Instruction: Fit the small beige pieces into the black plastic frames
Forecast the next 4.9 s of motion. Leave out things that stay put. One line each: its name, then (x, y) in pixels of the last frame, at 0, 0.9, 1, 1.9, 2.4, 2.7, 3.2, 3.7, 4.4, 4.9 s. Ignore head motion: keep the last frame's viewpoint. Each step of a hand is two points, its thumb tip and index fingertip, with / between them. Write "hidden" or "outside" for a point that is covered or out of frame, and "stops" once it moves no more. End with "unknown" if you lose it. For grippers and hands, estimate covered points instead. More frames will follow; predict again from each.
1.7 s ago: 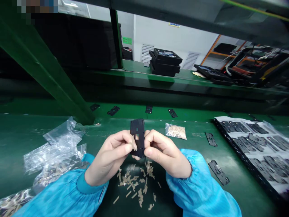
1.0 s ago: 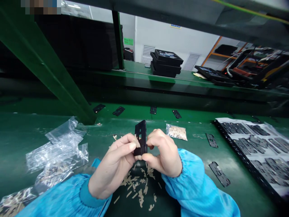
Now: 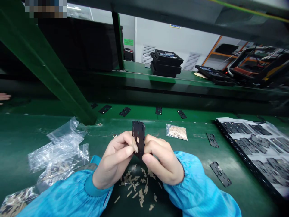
black plastic frame: (139, 138) (135, 135) (134, 135) (177, 126) (209, 119) stops
black plastic frame: (158, 110) (158, 110) (158, 110) (158, 110) (181, 115) (139, 148) (140, 132) (140, 133) (139, 129) (138, 129)
small clear bag of beige pieces: (177, 131) (177, 131) (177, 131) (177, 131) (177, 131) (176, 131) (175, 130) (187, 146) stops
small beige adhesive piece: (135, 149) (133, 142) (132, 141) (132, 131) (135, 131) (145, 138) (137, 131) (141, 136) (140, 136) (139, 134)
left hand: (135, 147)/(134, 152) (134, 142)/(134, 148) (134, 141)/(134, 147) (132, 131)/(130, 133) (133, 132)/(134, 138) (139, 140)/(142, 144) (136, 132)/(137, 137) (141, 136)/(140, 142) (139, 136)/(141, 140) (136, 136)/(137, 141)
right hand: (144, 156)/(150, 164) (146, 147)/(145, 153) (147, 146)/(145, 151) (177, 110)/(179, 108) (174, 112)/(176, 110) (151, 127)/(145, 127) (176, 132)/(177, 125) (144, 142)/(143, 142) (143, 137)/(140, 136) (148, 140)/(145, 144)

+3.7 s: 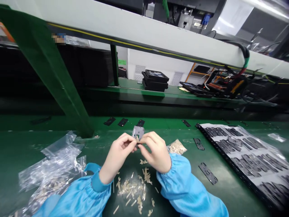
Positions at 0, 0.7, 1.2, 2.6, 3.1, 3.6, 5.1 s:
small beige adhesive piece: (137, 140) (137, 141) (135, 139) (143, 143) (142, 144) (141, 146) hidden
left hand: (137, 141)/(137, 146) (136, 142)/(138, 145) (133, 141)/(135, 146) (136, 142)/(138, 142) (134, 148)/(136, 140) stops
right hand: (141, 145)/(139, 145) (139, 142)/(137, 141) (144, 143)/(141, 147) (147, 142)/(146, 144) (145, 143)/(146, 147) (144, 146)/(145, 150) (144, 150)/(147, 152)

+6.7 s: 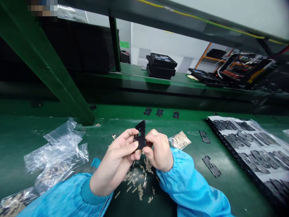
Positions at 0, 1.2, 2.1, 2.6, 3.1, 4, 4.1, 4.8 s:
black plastic frame: (140, 135) hidden (203, 113) stops
black plastic frame: (159, 112) (159, 112) (126, 131) (111, 140) (117, 134) (146, 118) (146, 119) (144, 120)
bunch of small beige pieces: hidden hidden hidden (123, 147) (131, 136) (148, 125) stops
left hand: (140, 142)/(138, 132) (131, 133)/(133, 124) (119, 134)/(125, 132) (105, 143)/(108, 144) (115, 139)/(120, 135) (144, 126)/(148, 130) stops
right hand: (143, 150)/(144, 144) (188, 113)/(190, 112) unknown

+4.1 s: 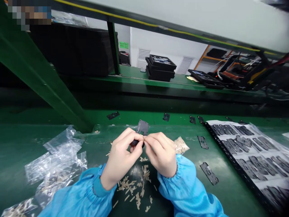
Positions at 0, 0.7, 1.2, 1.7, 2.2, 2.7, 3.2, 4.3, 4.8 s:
bunch of small beige pieces: (144, 139) (143, 140) (142, 141) (143, 144) (140, 144) (142, 139) (146, 142) (145, 143) (144, 143)
left hand: (140, 140)/(144, 144) (141, 141)/(144, 146) (136, 142)/(139, 146) (136, 144)/(141, 148) (136, 141)/(136, 148) (138, 139)/(140, 142) (139, 145)/(144, 146) (140, 145)/(144, 147) (139, 146)/(142, 149)
right hand: (146, 142)/(142, 140) (146, 144)/(142, 142) (155, 146)/(146, 145) (150, 144)/(145, 145) (152, 147)/(146, 149) (153, 142)/(152, 144) (154, 139)/(154, 143) (153, 139)/(155, 144) (154, 142)/(156, 146)

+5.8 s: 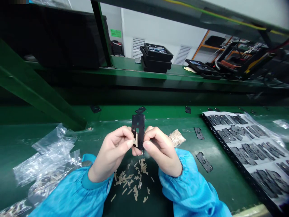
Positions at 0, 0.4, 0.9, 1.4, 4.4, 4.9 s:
right hand: (144, 143)/(147, 148) (143, 144)/(145, 146) (140, 154)/(140, 149) (129, 154)/(141, 148) unknown

